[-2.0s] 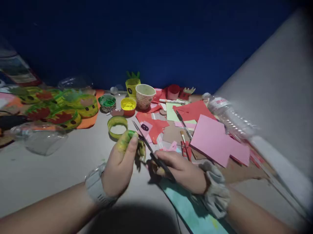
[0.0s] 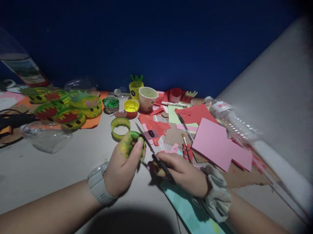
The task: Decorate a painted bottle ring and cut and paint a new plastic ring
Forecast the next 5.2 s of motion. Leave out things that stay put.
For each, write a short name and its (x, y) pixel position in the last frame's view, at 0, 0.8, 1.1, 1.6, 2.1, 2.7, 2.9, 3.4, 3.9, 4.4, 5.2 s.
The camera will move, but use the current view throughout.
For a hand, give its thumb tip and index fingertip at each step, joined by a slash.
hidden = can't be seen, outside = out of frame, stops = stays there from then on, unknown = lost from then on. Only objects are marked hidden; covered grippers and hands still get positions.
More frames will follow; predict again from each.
left hand: (141, 138)/(141, 147) (141, 139)/(142, 146) (140, 138)/(141, 147) (139, 137)/(142, 144) (139, 137)/(142, 143) (138, 137)/(141, 141) (137, 137)/(140, 143) (136, 136)/(139, 146) (137, 138)/(140, 146) (138, 138)/(141, 145) (137, 136)/(137, 148)

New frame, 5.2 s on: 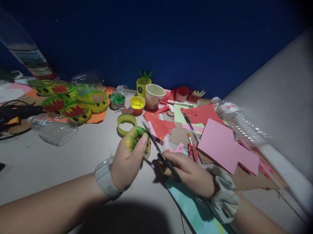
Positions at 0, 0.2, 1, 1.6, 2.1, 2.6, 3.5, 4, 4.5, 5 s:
black-handled scissors: (159, 152) (159, 153) (170, 136) (169, 134) (166, 134) stops
tiny black paper eye cutout: (147, 133) (147, 134) (157, 142) (160, 143) (161, 144) (164, 148) (165, 148) (165, 148) (162, 146) (165, 144)
left hand: (145, 134)/(144, 146) (145, 134)/(145, 144) (155, 143)/(156, 150) (158, 145)/(157, 152) (162, 146)/(158, 155) (164, 151)/(162, 156) (163, 149)/(160, 155) (162, 150)/(159, 156) (160, 147)/(159, 147) (146, 130)/(132, 127)
right hand: (157, 169)/(166, 172) (158, 170)/(168, 173) (168, 147)/(168, 148) (179, 141)/(176, 135) (177, 140)/(173, 135) (167, 145)/(167, 148) (169, 145)/(169, 150) (170, 147)/(167, 150) (166, 145)/(168, 149) (166, 143)/(166, 147)

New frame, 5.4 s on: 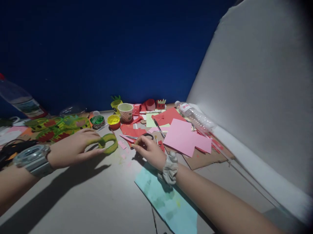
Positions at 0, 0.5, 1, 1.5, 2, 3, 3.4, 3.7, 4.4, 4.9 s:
yellow-green painted ring with pink crown: (109, 144) (112, 140) (125, 146) (124, 148) (125, 148) (125, 149) (119, 147) stops
tiny black paper eye cutout: (132, 145) (132, 144) (132, 147) (131, 149) (131, 149) (131, 148) (123, 146) stops
left hand: (105, 149)/(104, 148) (124, 143)/(114, 146) (134, 174)/(137, 152) (135, 179)/(133, 160) (135, 179)/(136, 158) (134, 182)/(139, 152) (131, 177)/(135, 150) (131, 186)/(136, 157) (130, 188)/(130, 145) (132, 185)/(134, 147)
right hand: (132, 144)/(136, 148) (132, 144)/(137, 147) (133, 144)/(136, 145) (131, 146)/(136, 147) (132, 146)/(136, 148) (132, 146)/(135, 142) (131, 153)/(124, 141) (126, 158)/(120, 142) (128, 161)/(121, 140) (126, 162)/(120, 140)

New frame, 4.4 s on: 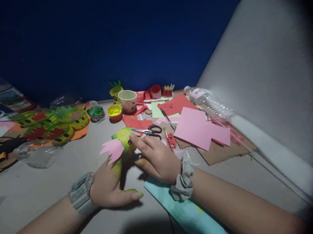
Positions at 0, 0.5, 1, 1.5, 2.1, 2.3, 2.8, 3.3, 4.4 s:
yellow-green painted ring with pink crown: (122, 143) (123, 143) (128, 141) (125, 142) (131, 147) (134, 146) (135, 145) (133, 143) (108, 131)
tiny black paper eye cutout: (130, 142) (128, 143) (128, 141) (128, 139) (136, 148) (136, 148) (136, 146) (136, 144) (109, 138)
left hand: (141, 192)/(138, 141) (143, 189)/(142, 143) (145, 206)/(146, 156) (137, 184)/(142, 144) (135, 159)/(136, 155) (135, 159)/(139, 155) (136, 157)/(137, 151) (135, 153)/(138, 151) (99, 136)/(100, 127)
right hand: (137, 162)/(126, 136) (134, 163)/(125, 136) (127, 164)/(129, 136) (133, 163)/(129, 135) (134, 149)/(132, 144) (133, 154)/(128, 147) (133, 150)/(127, 143) (141, 136)/(130, 143) (149, 131)/(139, 145)

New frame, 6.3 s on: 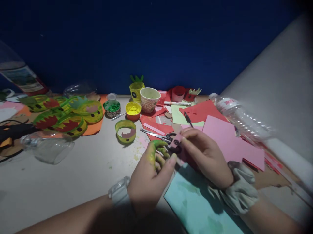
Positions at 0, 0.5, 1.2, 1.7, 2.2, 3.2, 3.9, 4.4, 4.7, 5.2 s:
black-handled scissors: (163, 137) (166, 138) (175, 131) (172, 156) (168, 159) (169, 156) (169, 156) (167, 154) (167, 158) (166, 159)
pink paper scrap with black drawn eyes: (176, 145) (165, 147) (174, 151) (150, 136) (159, 142) (159, 141) (159, 141) (158, 141) (157, 143) (156, 143)
left hand: (175, 156)/(169, 152) (164, 150)/(164, 161) (168, 155)/(168, 174) (149, 136)/(154, 150) (158, 146)/(159, 160) (159, 146)/(158, 161) (158, 146)/(158, 161) (156, 145)/(157, 161) (155, 144)/(157, 159) (153, 143)/(155, 161)
right hand: (182, 138)/(180, 141) (173, 145)/(171, 139) (177, 140)/(178, 136) (190, 174)/(162, 174) (164, 182)/(164, 176) (173, 175)/(162, 173) (182, 177)/(167, 174) (174, 178)/(169, 174) (177, 183)/(169, 175) (175, 182)/(167, 174)

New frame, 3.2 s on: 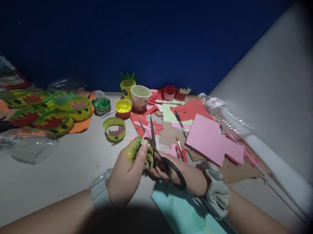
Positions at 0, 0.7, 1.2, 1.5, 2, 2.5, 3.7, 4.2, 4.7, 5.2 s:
black-handled scissors: (157, 153) (156, 153) (155, 151) (154, 154) (154, 156) (153, 155) stops
pink paper scrap with black drawn eyes: (147, 138) (146, 138) (145, 138) (145, 140) (143, 141) (142, 140) (141, 140) (140, 140) stops
left hand: (146, 143)/(146, 158) (145, 143)/(145, 158) (143, 142)/(144, 157) (142, 141)/(144, 156) (140, 140)/(143, 158) (140, 139)/(143, 158) (137, 140)/(143, 152) (136, 142)/(142, 153) (137, 141)/(145, 148) (135, 140)/(142, 145)
right hand: (158, 171)/(150, 170) (164, 172)/(154, 171) (157, 174)/(155, 171) (159, 178)/(155, 171) (158, 177)/(154, 171) (152, 172)/(153, 171) (153, 171)/(154, 171) (152, 172)/(155, 172) (153, 171)/(154, 172) (151, 173)/(156, 172)

